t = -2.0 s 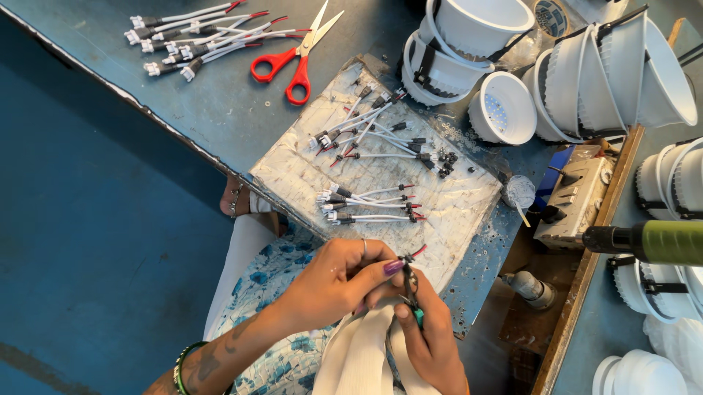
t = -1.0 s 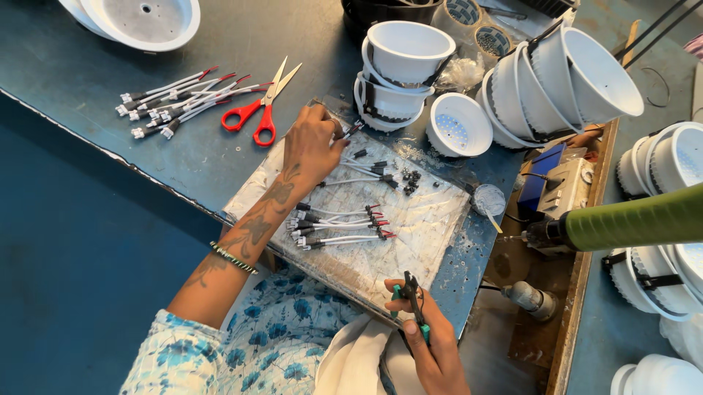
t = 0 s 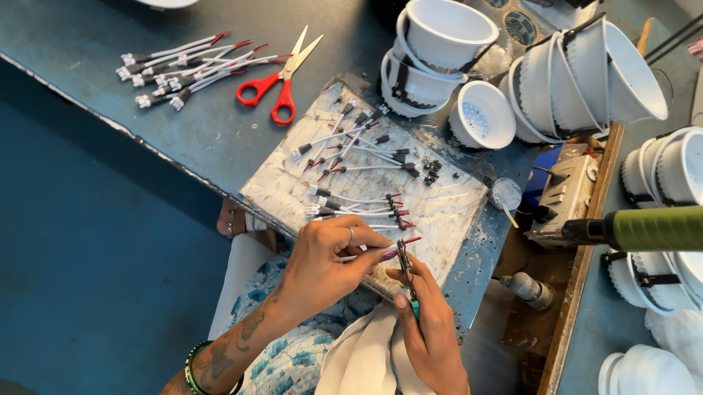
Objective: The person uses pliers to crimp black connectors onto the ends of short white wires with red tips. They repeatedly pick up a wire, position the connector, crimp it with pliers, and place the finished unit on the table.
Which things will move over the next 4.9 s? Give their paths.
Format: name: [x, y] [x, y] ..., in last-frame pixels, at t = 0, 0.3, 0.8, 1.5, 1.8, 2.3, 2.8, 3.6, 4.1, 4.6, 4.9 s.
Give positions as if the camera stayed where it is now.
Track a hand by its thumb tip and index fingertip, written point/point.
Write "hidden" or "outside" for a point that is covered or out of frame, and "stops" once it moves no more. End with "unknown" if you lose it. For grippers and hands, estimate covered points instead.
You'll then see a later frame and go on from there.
green-handled pliers: [409, 279] [404, 279] [399, 283] [398, 287] [401, 286] [402, 290] [402, 292] [398, 299] [425, 288] [428, 285] [428, 281]
white wire with red tip: [371, 249] [359, 257] [354, 256] [354, 263] [355, 263] [368, 271] [368, 271] [351, 268] [357, 194] hidden hidden
white wire with red tip: [332, 137] [332, 137] [332, 137] [332, 137] [332, 137] [332, 137] [332, 137] [332, 137] [332, 137] [333, 124] [334, 121]
left hand: [385, 251]/[388, 241] [380, 254]/[380, 248] [378, 262]/[376, 253] [374, 281]/[374, 259] [373, 279]/[376, 260] [370, 280]/[377, 260] [369, 272]/[381, 273] [372, 271]/[371, 268] [381, 202]/[380, 198] [344, 126]/[346, 119] [335, 122]/[337, 112]
right hand: [397, 292]/[400, 261] [389, 289]/[393, 259] [392, 292]/[380, 272] [390, 296]/[383, 292] [390, 297]/[387, 292] [390, 298]/[385, 281] [392, 301]/[390, 276] [392, 308]/[384, 287] [421, 302]/[406, 277] [427, 300]/[410, 276] [426, 297]/[410, 272]

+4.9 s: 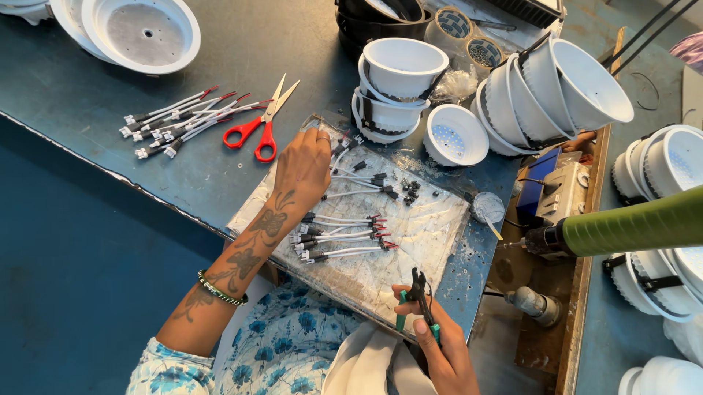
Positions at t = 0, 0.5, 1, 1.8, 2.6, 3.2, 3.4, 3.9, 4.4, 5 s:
green-handled pliers: [420, 301] [413, 297] [401, 300] [400, 304] [400, 310] [399, 316] [398, 317] [393, 310] [399, 319] [426, 312]
white wire with red tip: [319, 157] [349, 208] [347, 273] [346, 281] [357, 291] [362, 294] [362, 295] [339, 290] [352, 291] [339, 216]
left hand: [321, 158]/[322, 149] [353, 208]/[359, 201] [369, 274]/[371, 268] [373, 291]/[371, 281] [365, 299]/[370, 288] [366, 286]/[379, 309] [368, 289]/[378, 308] [362, 311]/[364, 279] [363, 297]/[368, 284] [356, 213]/[362, 210]
right hand: [416, 317]/[402, 292] [406, 312]/[395, 287] [392, 309]/[386, 288] [391, 314]/[389, 303] [390, 318]/[389, 315] [388, 325]/[387, 297] [386, 325]/[385, 297] [384, 321]/[379, 313] [387, 330]/[382, 300] [420, 324]/[411, 289]

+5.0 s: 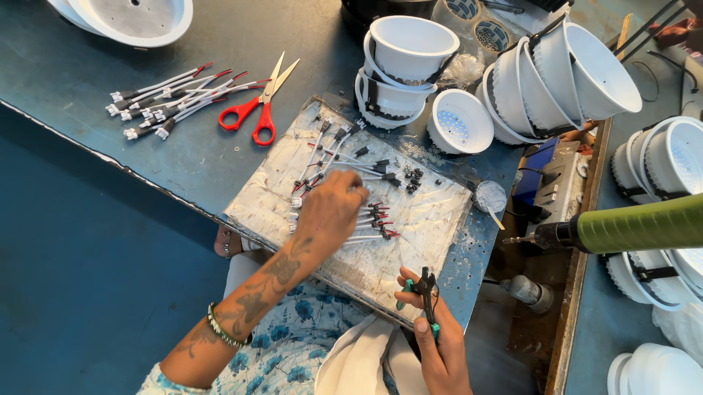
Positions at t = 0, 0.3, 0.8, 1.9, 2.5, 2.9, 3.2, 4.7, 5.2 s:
green-handled pliers: [426, 300] [428, 303] [425, 302] [395, 293] [396, 288] [397, 292] [396, 292] [421, 303] [419, 302]
white wire with red tip: [333, 155] [331, 150] [328, 148] [335, 272] [334, 270] [340, 277] [339, 279] hidden hidden
left hand: [356, 199]/[362, 196] [315, 164]/[338, 161] [321, 148]/[337, 150] [365, 274]/[367, 268] [363, 288]/[361, 266] [369, 298]/[367, 257] [362, 281]/[369, 267] [328, 169]/[341, 164] [336, 159]/[342, 153]
right hand: [420, 311]/[411, 276] [423, 314]/[411, 283] [421, 314]/[412, 281] [383, 303]/[379, 278] [386, 298]/[383, 291] [387, 301]/[384, 285] [386, 302]/[382, 295] [416, 317]/[407, 283] [415, 313]/[405, 280]

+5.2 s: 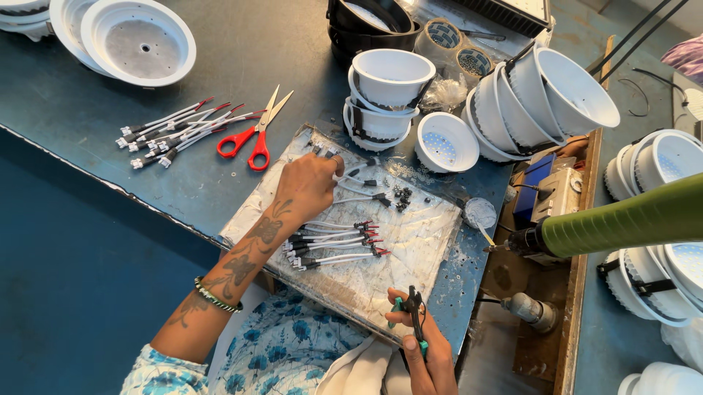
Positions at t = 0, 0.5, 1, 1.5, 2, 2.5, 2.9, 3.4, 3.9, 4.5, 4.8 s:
green-handled pliers: [415, 317] [413, 312] [393, 308] [392, 309] [385, 303] [382, 306] [382, 306] [380, 308] [384, 313] [378, 320] [381, 321]
white wire with red tip: [342, 179] [313, 158] [271, 209] [302, 224] [338, 279] [338, 284] [333, 286] [340, 290] [340, 295] [307, 326] [305, 325]
left hand: [331, 181]/[337, 175] [297, 176]/[319, 157] [290, 210]/[298, 195] [320, 238]/[322, 234] [346, 288]/[355, 266] [344, 300]/[346, 281] [352, 292]/[350, 279] [352, 308]/[352, 274] [348, 296]/[358, 298] [345, 296]/[358, 313] [344, 294]/[352, 315]
right hand: [410, 328]/[401, 296] [408, 323]/[399, 292] [385, 322]/[379, 290] [383, 320]/[377, 288] [375, 315]/[374, 291] [373, 314]/[372, 293] [372, 318]/[373, 310] [368, 316]/[368, 299] [372, 322]/[373, 296] [366, 330]/[365, 307] [370, 330]/[368, 309]

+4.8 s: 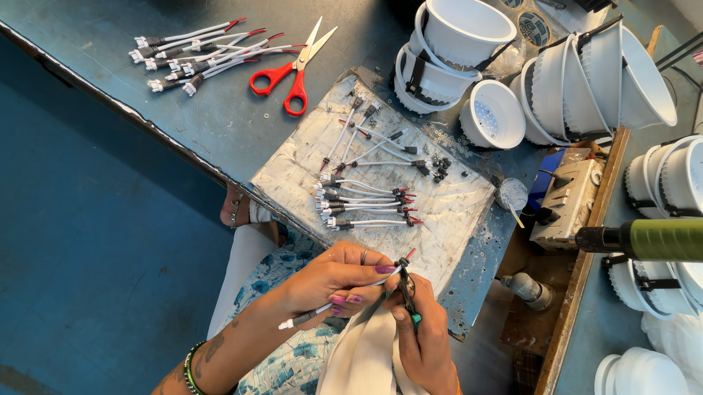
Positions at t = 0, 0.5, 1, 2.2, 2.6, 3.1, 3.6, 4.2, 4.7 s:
green-handled pliers: [408, 295] [426, 297] [443, 295] [441, 294] [431, 293] [420, 294] [411, 293] [403, 281] [400, 284]
white wire with red tip: [349, 294] [352, 218] hidden hidden hidden hidden hidden hidden hidden
white wire with red tip: [382, 138] [382, 138] [382, 138] [394, 120] [375, 139] [326, 144] [289, 187] [359, 264] [374, 265]
left hand: [384, 266]/[390, 288] [379, 225]/[375, 220] [372, 153]/[382, 149] [374, 132]/[387, 126] [359, 141]/[355, 117] [274, 148]/[261, 126] [283, 186]/[286, 176] [380, 258]/[385, 248] [382, 264]/[384, 255]
right hand: [396, 303]/[394, 281] [417, 312]/[411, 279] [435, 310]/[434, 273] [434, 306]/[430, 271] [423, 306]/[418, 275] [412, 309]/[406, 274] [402, 306]/[396, 277] [391, 296]/[391, 269] [389, 295]/[386, 279]

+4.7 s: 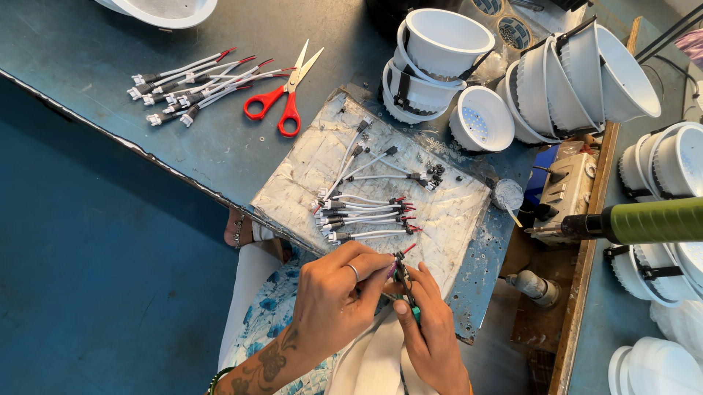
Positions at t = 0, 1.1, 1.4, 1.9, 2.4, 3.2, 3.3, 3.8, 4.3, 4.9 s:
green-handled pliers: [406, 287] [406, 295] [407, 292] [406, 292] [405, 292] [425, 299] [429, 296] [444, 297] [441, 292] [435, 272]
white wire with red tip: [379, 271] [380, 277] [383, 273] [380, 276] [383, 272] [356, 214] [365, 200] [372, 201] stops
white wire with red tip: [342, 176] [342, 176] [342, 176] [342, 176] [342, 176] [342, 176] [342, 176] [337, 165] [346, 133] [413, 249]
left hand: [387, 269]/[388, 261] [374, 280]/[383, 269] [385, 277]/[385, 269] [373, 284]/[387, 270] [384, 267]/[391, 291] [363, 220]/[373, 208] [369, 205]/[382, 193] [325, 157]/[350, 161] [345, 137]/[352, 133] [389, 272]/[422, 238]
right hand: [396, 299]/[393, 283] [395, 302]/[397, 280] [396, 301]/[395, 285] [396, 302]/[397, 274] [394, 301]/[397, 276] [416, 312]/[412, 283] [421, 309]/[413, 284] [438, 304]/[429, 274] [435, 303]/[431, 272] [423, 283]/[427, 252]

